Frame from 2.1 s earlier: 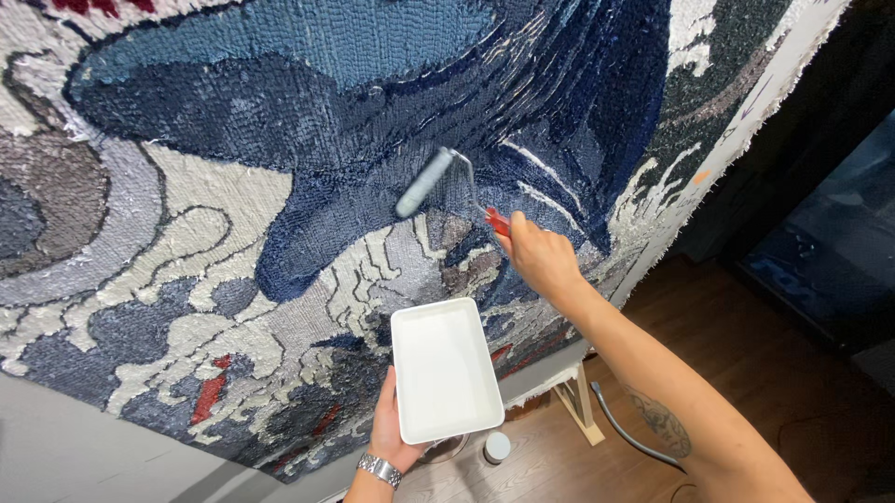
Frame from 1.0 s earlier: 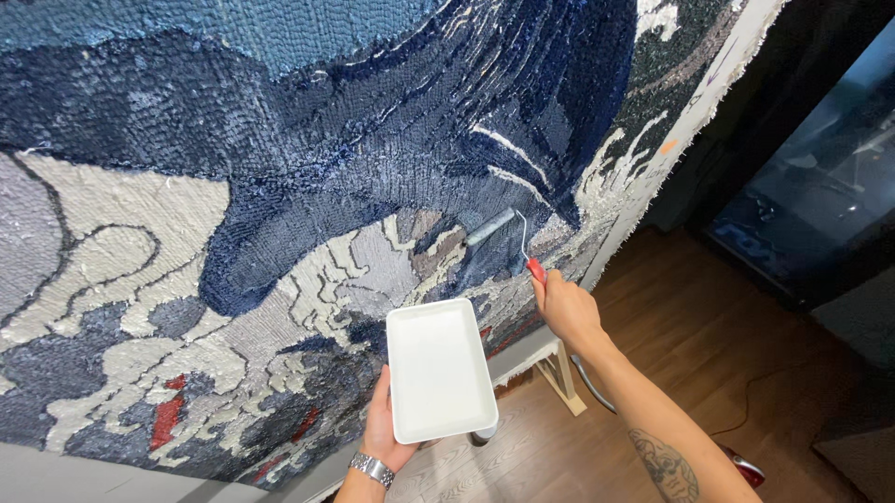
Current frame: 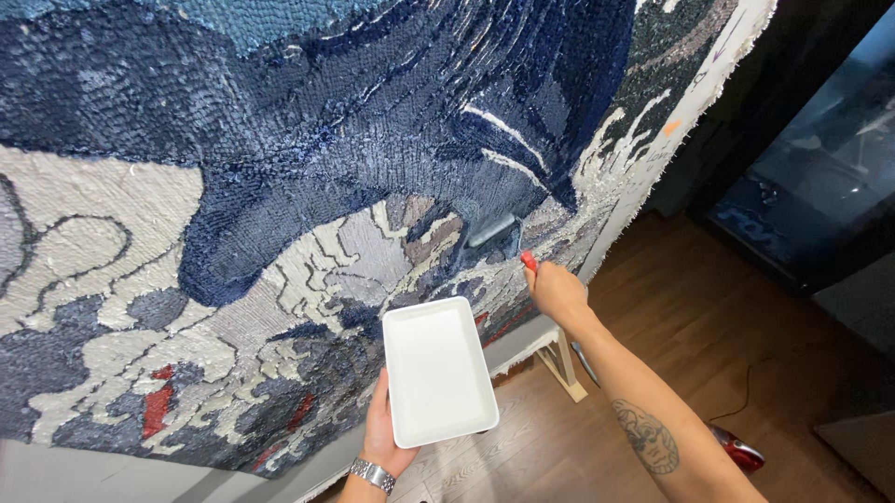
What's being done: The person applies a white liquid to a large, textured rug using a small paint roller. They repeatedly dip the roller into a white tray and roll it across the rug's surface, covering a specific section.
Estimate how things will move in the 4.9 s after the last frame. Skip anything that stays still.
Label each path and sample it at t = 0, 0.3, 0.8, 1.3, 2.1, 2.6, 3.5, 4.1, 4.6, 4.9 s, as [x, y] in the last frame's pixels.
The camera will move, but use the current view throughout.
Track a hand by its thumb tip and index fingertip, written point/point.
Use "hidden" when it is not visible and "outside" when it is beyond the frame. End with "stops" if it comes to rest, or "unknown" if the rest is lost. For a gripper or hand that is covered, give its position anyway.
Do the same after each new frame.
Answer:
small paint roller with red handle: [513, 245] [514, 258] [516, 240] [514, 258] [538, 215] [511, 236] [514, 211] [488, 224] [465, 230] [481, 225]
white rectangular tray: [439, 372] [419, 381] [438, 375] [434, 377] [444, 371] [437, 376] [418, 384] [417, 375] [412, 376] [408, 368]
left hand: [388, 375]/[427, 365] [365, 389]/[404, 375] [386, 379]/[425, 368] [381, 385]/[418, 372] [392, 375]/[432, 366] [384, 382]/[423, 368] [367, 394]/[402, 374] [363, 384]/[404, 368] [361, 386]/[399, 370] [356, 379]/[397, 365]
right hand: [526, 275]/[543, 292] [523, 282]/[540, 294] [533, 275]/[551, 296] [522, 281]/[538, 295] [556, 263]/[568, 286] [517, 279]/[523, 302] [514, 243]/[511, 268] [493, 255]/[487, 278] [473, 263]/[469, 285] [482, 252]/[475, 273]

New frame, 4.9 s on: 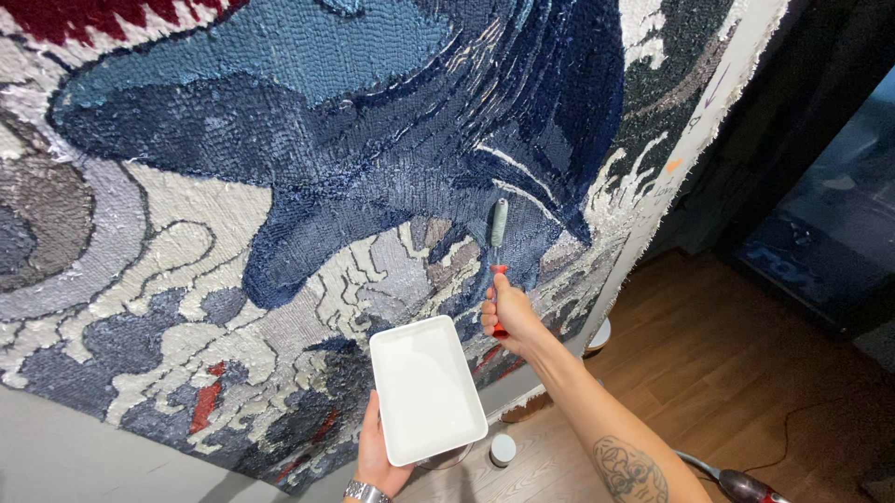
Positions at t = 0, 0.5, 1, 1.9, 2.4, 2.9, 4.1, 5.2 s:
small paint roller with red handle: [498, 254] [470, 256] [547, 236] [560, 237] [508, 251] [495, 269] [408, 316] [454, 300]
white rectangular tray: [427, 390] [422, 394] [422, 390] [436, 379] [434, 388] [402, 401] [335, 449] [343, 454]
left hand: [377, 397]/[416, 386] [372, 402]/[410, 389] [370, 395]/[408, 383] [386, 382]/[423, 373] [383, 394]/[420, 383] [351, 413]/[390, 397] [281, 478]/[323, 450] [288, 483]/[330, 453]
right hand: [499, 280]/[492, 300] [478, 283]/[474, 304] [537, 260]/[531, 276] [553, 259]/[548, 276] [510, 279]/[509, 298] [496, 299]/[490, 324] [425, 349]/[428, 378] [458, 337]/[456, 366]

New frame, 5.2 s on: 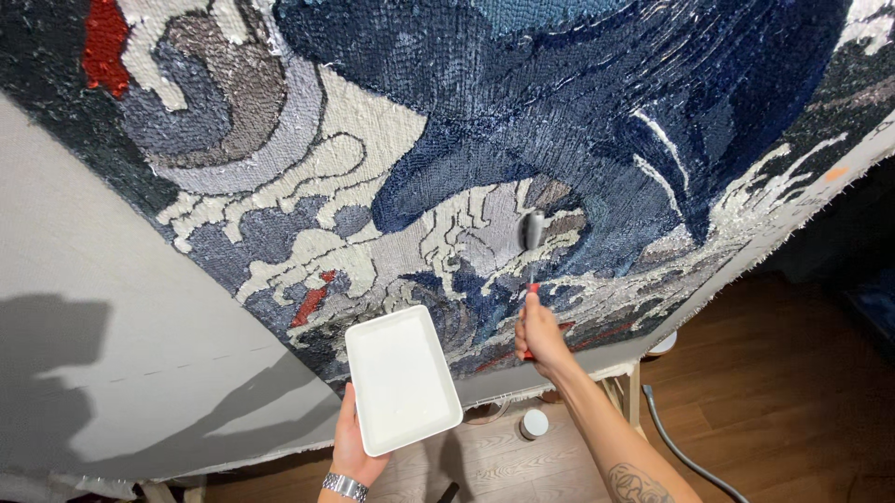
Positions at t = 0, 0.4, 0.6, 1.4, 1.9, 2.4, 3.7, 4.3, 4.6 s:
small paint roller with red handle: [533, 265] [516, 281] [524, 286] [516, 264] [495, 240] [518, 272] [574, 261] [583, 250] [581, 251]
white rectangular tray: [401, 380] [411, 366] [417, 366] [412, 378] [412, 376] [420, 375] [412, 390] stops
left hand: [352, 390]/[389, 376] [363, 374]/[401, 364] [367, 374]/[406, 363] [362, 388]/[400, 375] [361, 388]/[401, 373] [370, 383]/[408, 371] [363, 399]/[401, 385] stops
right hand: [528, 302]/[521, 329] [528, 330]/[528, 354] [539, 346]/[539, 354] [532, 314]/[530, 309] [515, 290]/[513, 279] [536, 322]/[535, 324] [498, 269]/[486, 247] [504, 251]/[489, 259] [499, 258]/[487, 244]

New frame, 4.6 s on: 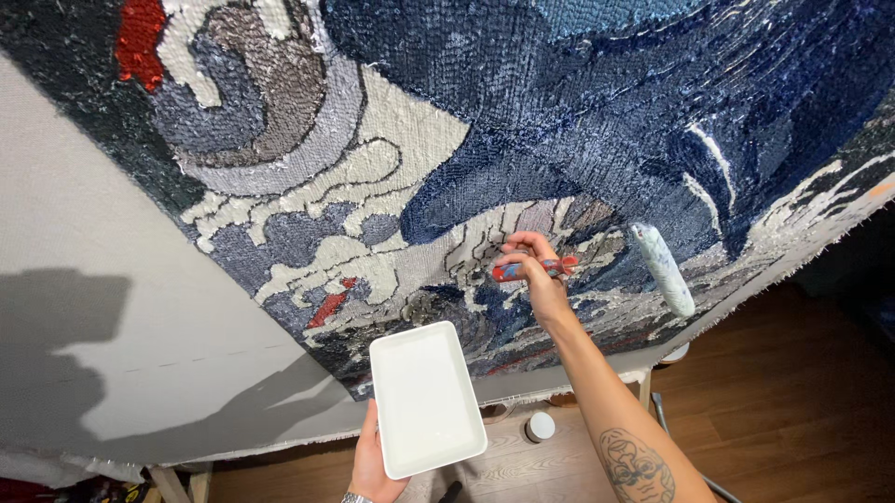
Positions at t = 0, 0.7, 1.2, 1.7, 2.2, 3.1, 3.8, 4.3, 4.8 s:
small paint roller with red handle: [606, 265] [582, 262] [485, 278] [468, 280] [456, 287] [453, 296] [434, 291] [436, 271] [374, 302]
white rectangular tray: [427, 398] [425, 399] [420, 408] [416, 404] [412, 409] [411, 410] [411, 408] [411, 404] [401, 412]
left hand: [375, 407]/[417, 393] [375, 409]/[414, 394] [369, 417]/[408, 402] [365, 415]/[401, 400] [358, 421]/[396, 403] [360, 421]/[397, 408] [360, 418]/[396, 403] [359, 417]/[396, 403] [350, 425]/[382, 405]
right hand: [519, 269]/[507, 254] [507, 281]/[497, 254] [458, 277]/[498, 231] [453, 276]/[498, 236] [418, 293]/[469, 249] [416, 302]/[469, 262] [436, 286]/[485, 240] [433, 290]/[473, 241] [399, 312]/[437, 245]

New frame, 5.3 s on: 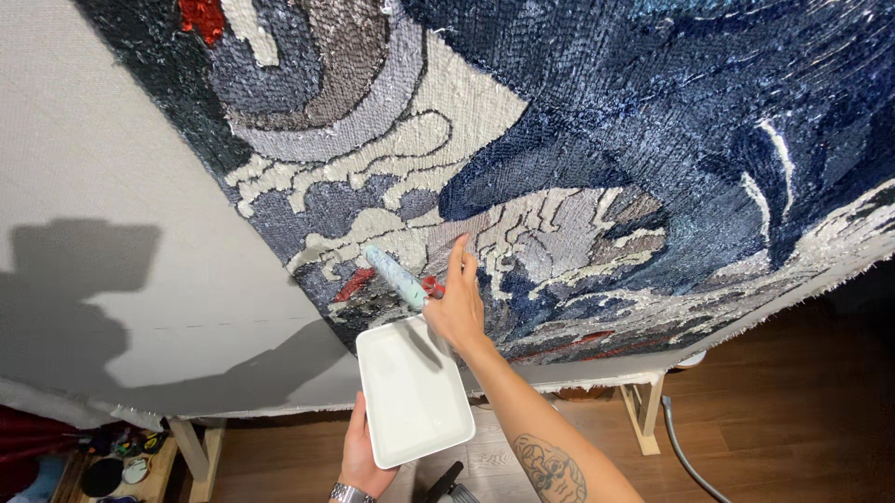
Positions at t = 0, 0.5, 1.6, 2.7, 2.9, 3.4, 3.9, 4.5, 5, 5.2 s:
small paint roller with red handle: [407, 282] [422, 351] [480, 331] [522, 339] [515, 342] [529, 329] [546, 302] [557, 251] [549, 248] [547, 238]
white rectangular tray: [414, 390] [425, 375] [474, 369] [484, 357] [494, 360] [490, 346] [503, 335] stops
left hand: [364, 400]/[396, 384] [375, 382]/[413, 369] [427, 361]/[468, 360] [435, 348]/[480, 349] [446, 350]/[488, 353] [440, 340]/[483, 340] [455, 326]/[495, 327] [452, 321]/[489, 327] [447, 326]/[481, 330] [455, 322]/[489, 328]
right hand: [403, 285]/[467, 239] [457, 313]/[458, 319] [537, 340]/[534, 325] [585, 349]/[582, 331] [579, 350]/[576, 331] [597, 352]/[597, 331] [597, 364]/[594, 345] [570, 327]/[578, 307] [560, 323]/[568, 300] [557, 313]/[565, 288]

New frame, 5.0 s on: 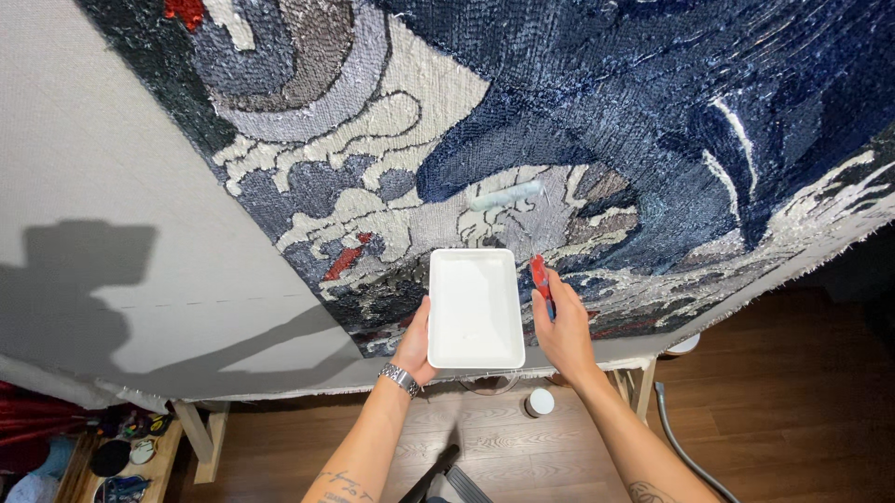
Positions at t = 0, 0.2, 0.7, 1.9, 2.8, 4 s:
small paint roller with red handle: [529, 226] [526, 217] [530, 252] [479, 213] [488, 222] [446, 215]
white rectangular tray: [475, 309] [482, 306] [477, 317] [468, 318] [455, 327] [437, 323]
left hand: [432, 302]/[465, 307] [440, 298]/[473, 305] [439, 307]/[471, 313] [427, 314]/[458, 318] [412, 326]/[442, 323] [390, 325]/[424, 320]
right hand: [538, 298]/[548, 277] [535, 288]/[544, 265] [561, 318]/[565, 294] [515, 274]/[520, 251] [521, 281]/[528, 257] [495, 267]/[491, 244]

